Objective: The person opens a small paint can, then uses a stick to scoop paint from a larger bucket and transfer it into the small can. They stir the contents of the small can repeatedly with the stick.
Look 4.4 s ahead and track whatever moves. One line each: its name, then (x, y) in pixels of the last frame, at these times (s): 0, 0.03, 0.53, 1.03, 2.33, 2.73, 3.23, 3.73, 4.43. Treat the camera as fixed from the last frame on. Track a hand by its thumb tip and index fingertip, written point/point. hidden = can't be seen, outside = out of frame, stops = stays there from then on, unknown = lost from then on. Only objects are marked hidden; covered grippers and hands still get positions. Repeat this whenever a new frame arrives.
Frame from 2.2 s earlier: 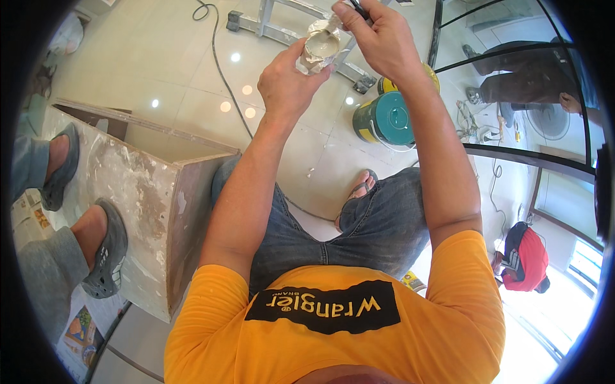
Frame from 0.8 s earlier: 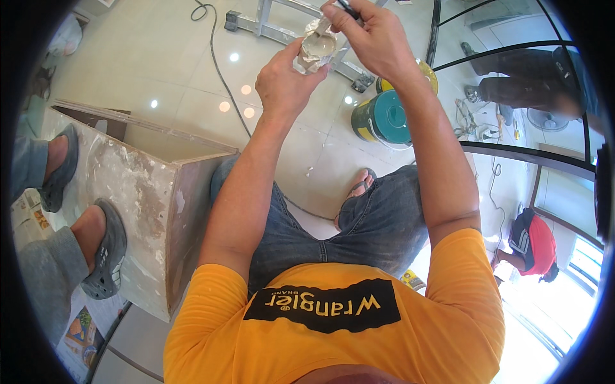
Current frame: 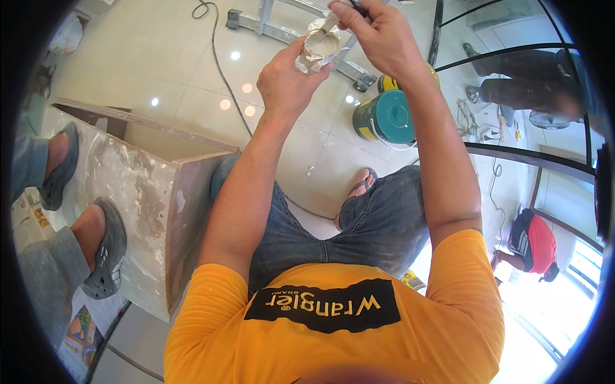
paint-covered stirring stick: (330, 23) (333, 23) (342, 29) (328, 31) (325, 25) (327, 24) (341, 27) (332, 33) (337, 32)
right hand: (336, 9)/(341, 19) (339, 9)/(345, 19) (342, 18)/(351, 27) (332, 13)/(340, 26) (331, 12)/(338, 21) (335, 9)/(342, 21) (339, 17)/(350, 26) (333, 13)/(341, 26) (336, 15)/(344, 27)

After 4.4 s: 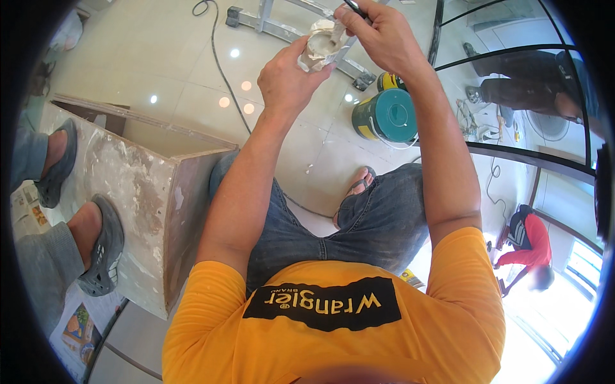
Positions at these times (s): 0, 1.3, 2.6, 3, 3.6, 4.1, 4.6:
paint-covered stirring stick: (338, 30) (330, 22) (333, 28) (328, 29) (341, 24) (329, 29) (327, 22)

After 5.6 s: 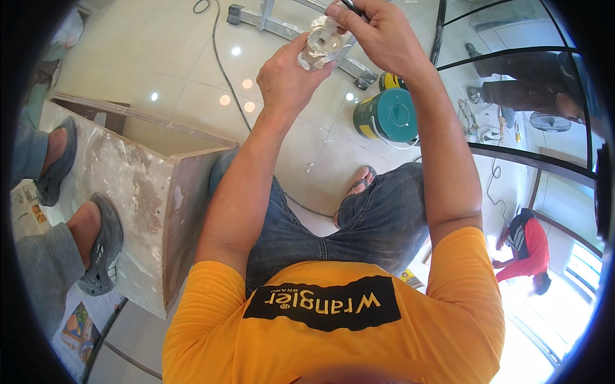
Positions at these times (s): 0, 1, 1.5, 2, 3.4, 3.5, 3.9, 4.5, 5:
paint-covered stirring stick: (330, 27) (343, 25) (326, 25) (331, 19) (325, 23) (334, 18) (339, 21) (329, 19) (339, 26)
thin black pen-like tool: (355, 9) (364, 7) (352, 8) (362, 6) (356, 7) (368, 6) (366, 6) (361, 6) (360, 8)

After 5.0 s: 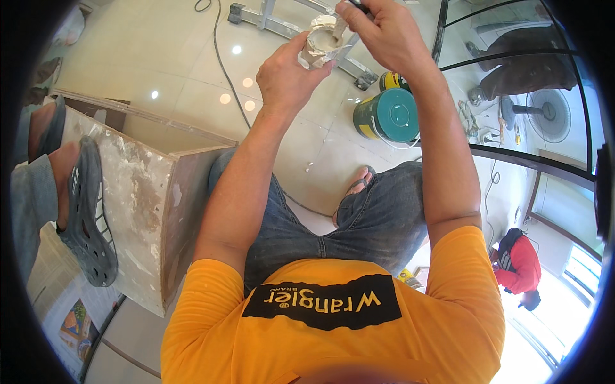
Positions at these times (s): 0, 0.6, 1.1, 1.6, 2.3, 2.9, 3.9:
small paint-crusted can: (323, 44) (323, 43) (321, 47) (315, 44) (314, 52) (316, 36) (313, 28)
paint-covered stirring stick: (340, 25) (337, 17) (332, 27) (346, 10) (360, 29) (370, 24) (365, 20)
thin black pen-like tool: (361, 8) (366, 5) (351, 6) outside (333, 16) (365, 4) (364, 2)
left hand: (332, 65)/(310, 35) (330, 66)/(310, 36) (329, 64)/(309, 36) (326, 65)/(305, 35) (317, 79)/(308, 43) (315, 66)/(303, 26) (284, 33)/(284, 24)
right hand: (339, 9)/(349, 20) (341, 5)/(347, 17) (338, 8)/(345, 20) (356, 4)/outside (333, 79)/(318, 28) (326, 64)/(318, 23) (320, 48)/(322, 18)

